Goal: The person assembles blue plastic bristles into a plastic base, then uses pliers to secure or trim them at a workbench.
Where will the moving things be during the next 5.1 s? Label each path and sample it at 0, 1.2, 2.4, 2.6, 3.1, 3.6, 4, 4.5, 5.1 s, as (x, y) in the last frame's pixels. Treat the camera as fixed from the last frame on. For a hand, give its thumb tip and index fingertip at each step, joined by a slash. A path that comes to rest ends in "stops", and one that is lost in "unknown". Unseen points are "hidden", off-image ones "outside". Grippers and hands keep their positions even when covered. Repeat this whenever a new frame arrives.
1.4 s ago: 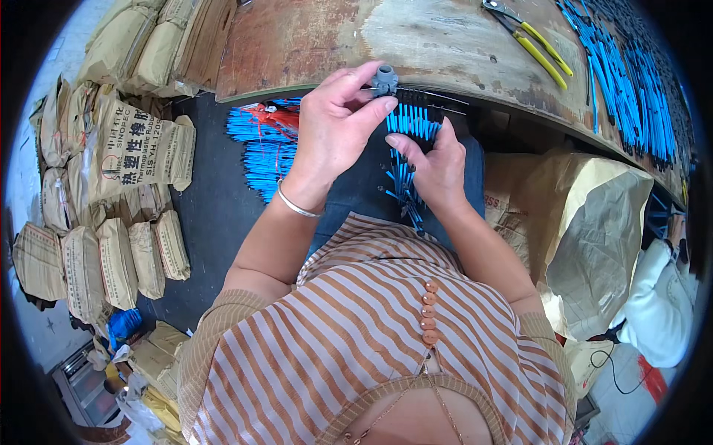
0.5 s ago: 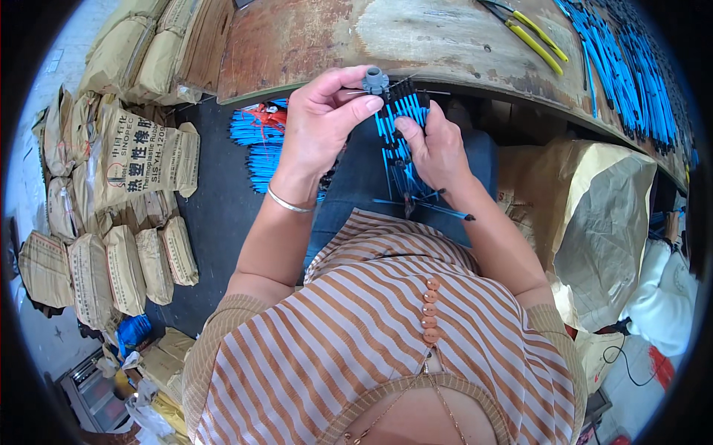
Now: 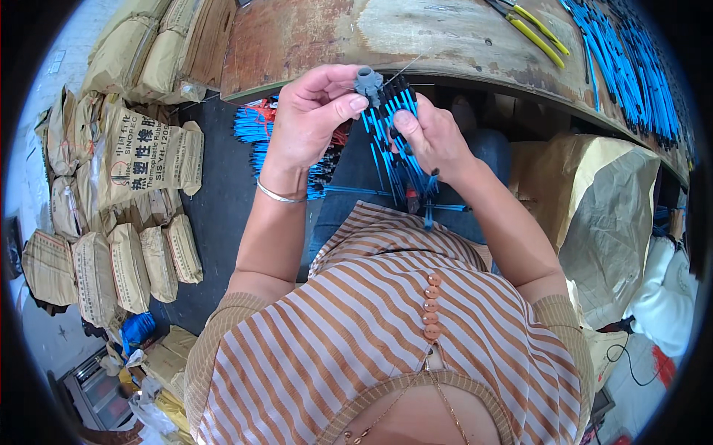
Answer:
bundle of blue and black plastic ribs: (392, 145) (391, 138) (377, 152) (375, 158) (368, 164) (367, 168) (382, 159) (373, 155) (398, 164)
yellow-handled pliers: (526, 24) (526, 24) (526, 24) (526, 24) (526, 24) (526, 24) (526, 24) (526, 24) (512, 10)
grey slotted plastic hub: (368, 82) (371, 82) (345, 105) (344, 116) (331, 118) (332, 122) (339, 113) (336, 108) (369, 105)
left hand: (360, 101)/(363, 70) (381, 98)/(363, 75) (359, 122)/(362, 99) (362, 129)/(366, 102) (364, 123)/(355, 101) (368, 136)/(361, 109) (370, 108)/(369, 107) (371, 108)/(367, 111) (409, 111)/(407, 103)
right hand: (391, 116)/(399, 113) (392, 117)/(404, 117) (376, 137)/(384, 123) (372, 137)/(381, 128) (380, 142)/(379, 132) (375, 144)/(369, 129) (394, 138)/(386, 122) (388, 142)/(389, 127) (514, 22)/(526, 1)

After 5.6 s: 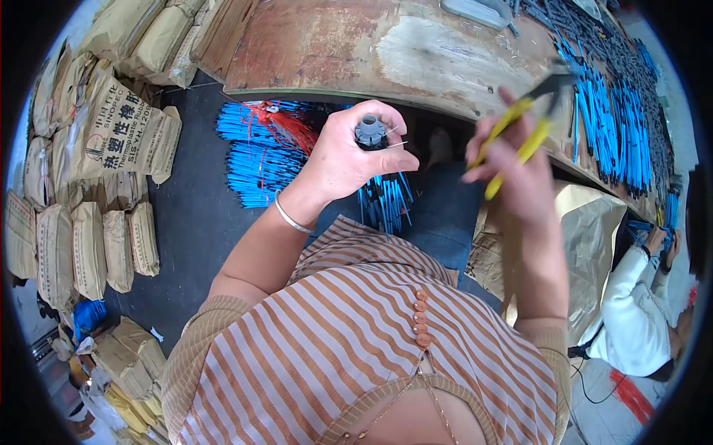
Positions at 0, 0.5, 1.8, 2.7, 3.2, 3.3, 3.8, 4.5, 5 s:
bundle of blue and black plastic ribs: (381, 191) (391, 199) (402, 218) (406, 221) (404, 222) (404, 221) (408, 230) (404, 189) (400, 205)
yellow-handled pliers: (524, 122) (462, 150) (479, 204) (479, 203) (481, 207) (478, 206) (504, 217) (522, 191) (484, 183)
grey slotted plastic hub: (370, 131) (384, 134) (413, 164) (422, 166) (424, 165) (421, 165) (426, 181) (401, 138) (405, 144)
left hand: (413, 160)/(403, 132) (430, 179)/(414, 137) (436, 208)/(447, 167) (447, 213)/(452, 178) (447, 210)/(446, 179) (446, 209)/(445, 180) (452, 229)/(446, 199) (421, 177)/(433, 103) (430, 191)/(440, 146)
right hand: (499, 134)/(504, 90) (489, 165)/(473, 137) (506, 237)/(498, 195) (500, 256)/(489, 190) (512, 239)/(491, 189) (502, 235)/(484, 192) (526, 246)/(505, 216) (493, 215)/(498, 159) (511, 190)/(489, 169)

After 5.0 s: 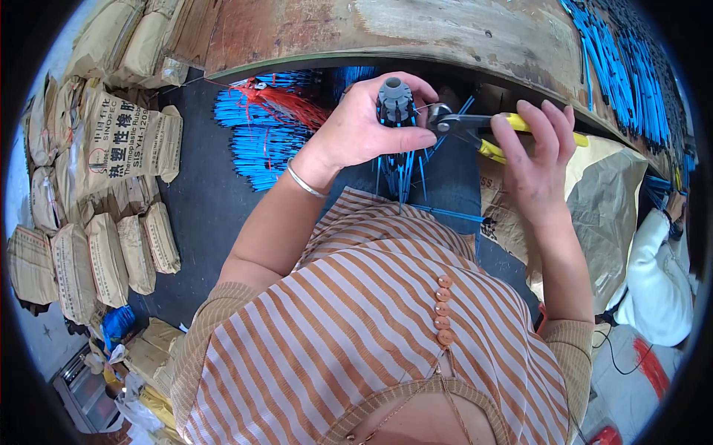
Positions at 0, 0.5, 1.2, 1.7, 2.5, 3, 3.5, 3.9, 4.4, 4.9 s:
bundle of blue and black plastic ribs: (399, 165) (405, 173) (407, 194) (405, 188) (403, 183) (403, 182) (384, 159) (327, 150) (461, 147) (427, 180)
yellow-handled pliers: (490, 131) (484, 146) (474, 205) (477, 201) (474, 169) (474, 166) (553, 43) (527, 50) stops
grey slotted plastic hub: (394, 98) (408, 108) (410, 136) (410, 128) (399, 118) (384, 121) (334, 92) hidden hidden hidden
left hand: (429, 145)/(435, 95) (440, 155)/(445, 113) (429, 188)/(447, 144) (431, 188)/(446, 151) (431, 163)/(432, 137) (416, 163)/(424, 133) (378, 119)/(387, 86) (191, 116)/(212, 97) (325, 88)/(360, 89) (399, 205)/(411, 140)
right hand: (523, 139)/(493, 114) (515, 178)/(496, 131) (506, 259)/(473, 219) (510, 260)/(471, 219) (487, 198)/(479, 163) (504, 205)/(485, 170) (536, 63)/(551, 38) (493, 151)/(503, 105) (478, 208)/(503, 85) (426, 197)/(438, 126)

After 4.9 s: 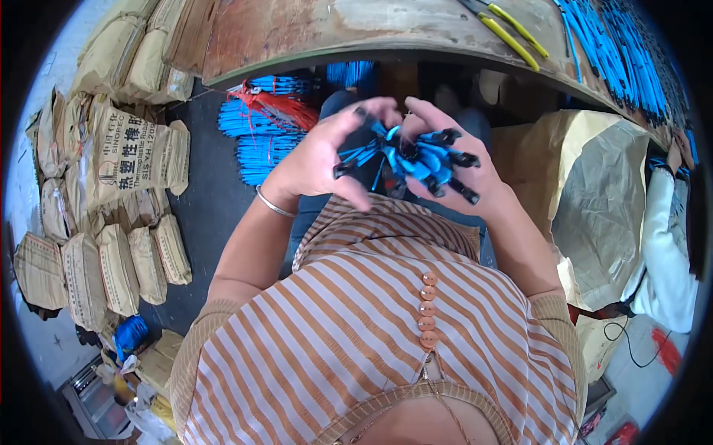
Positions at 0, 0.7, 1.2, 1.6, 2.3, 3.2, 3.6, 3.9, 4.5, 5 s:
bundle of blue and black plastic ribs: (407, 156) (374, 168) (393, 131) (406, 143) (399, 135) (406, 126) (401, 119) (404, 123) (398, 120) (379, 157)
left hand: (379, 181)/(389, 120) (371, 184)/(376, 155) (380, 110)/(385, 112) (404, 146)/(409, 128) (391, 127)/(391, 118) (411, 132)/(411, 121) outside outside outside outside
right hand: (410, 175)/(410, 101) (456, 137)/(410, 70) (428, 166)/(411, 97) (411, 168)/(399, 138) (398, 142)/(406, 133) (402, 142)/(407, 130) (406, 137)/(413, 124) (406, 136)/(409, 121) (404, 133)/(401, 111) (390, 169)/(387, 145)

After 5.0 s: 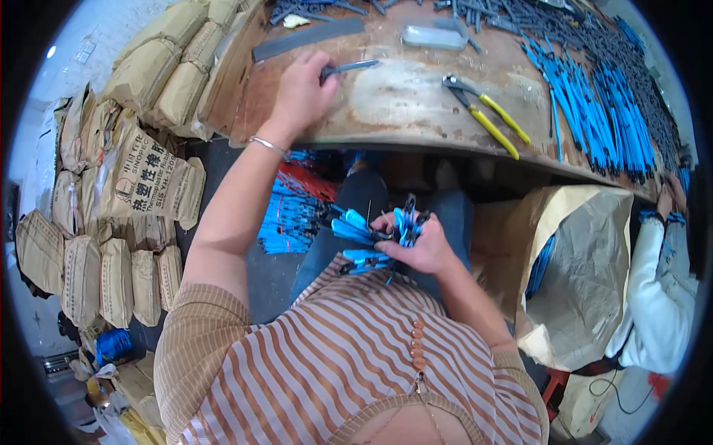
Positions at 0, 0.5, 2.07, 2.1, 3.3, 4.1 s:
bundle of blue and black plastic ribs: (373, 236) (369, 234) (366, 224) (367, 224) (371, 215) (385, 201)
grey plastic tube with notched end: (350, 67) (371, 206) (373, 210) (372, 209) (377, 199) (389, 189)
left hand: (333, 81)/(337, 71) (369, 220)/(376, 197) (353, 214)/(378, 200) (353, 214)/(378, 200) (354, 198)/(380, 189) (386, 204)/(390, 176)
right hand: (381, 247)/(381, 226) (377, 248)/(377, 227) (371, 236)/(380, 206) (371, 236)/(381, 206) (374, 227)/(388, 204) (382, 215)/(397, 195)

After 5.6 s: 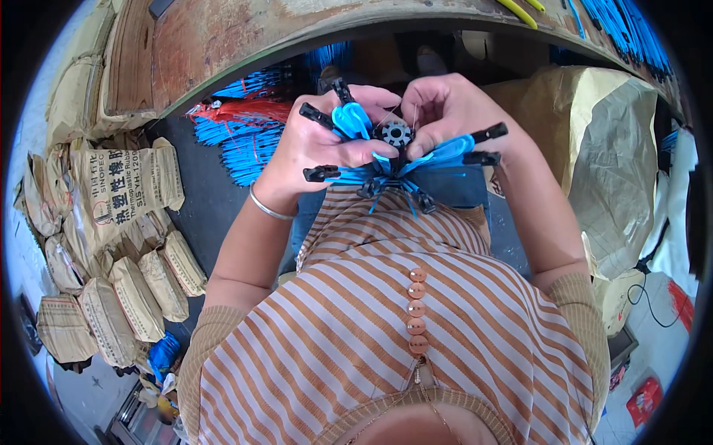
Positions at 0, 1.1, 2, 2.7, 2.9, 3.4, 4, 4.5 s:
bundle of blue and black plastic ribs: (390, 156) (379, 119) (367, 125) (369, 124) (376, 122) (386, 115) (374, 127) (384, 129)
yellow-handled pliers: (519, 9) (519, 9) (519, 9) (519, 9) (519, 9) (519, 9) (526, 99) (483, 138)
grey plastic tube with notched end: (396, 135) (385, 114) (371, 122) (370, 129) (375, 122) (381, 120) (366, 131) (377, 137)
left hand: (387, 152)/(391, 110) (370, 148)/(348, 100) (387, 141)/(367, 104) (385, 145)/(370, 118) (390, 138)/(381, 111) (397, 130)/(391, 107) (384, 144)/(383, 128) (401, 162)/(398, 132)
right hand: (407, 149)/(413, 126) (392, 149)/(381, 91) (389, 146)/(385, 109) (392, 146)/(390, 127) (400, 139)/(396, 121) outside (488, 139)/(480, 65) (501, 135)/(484, 126)

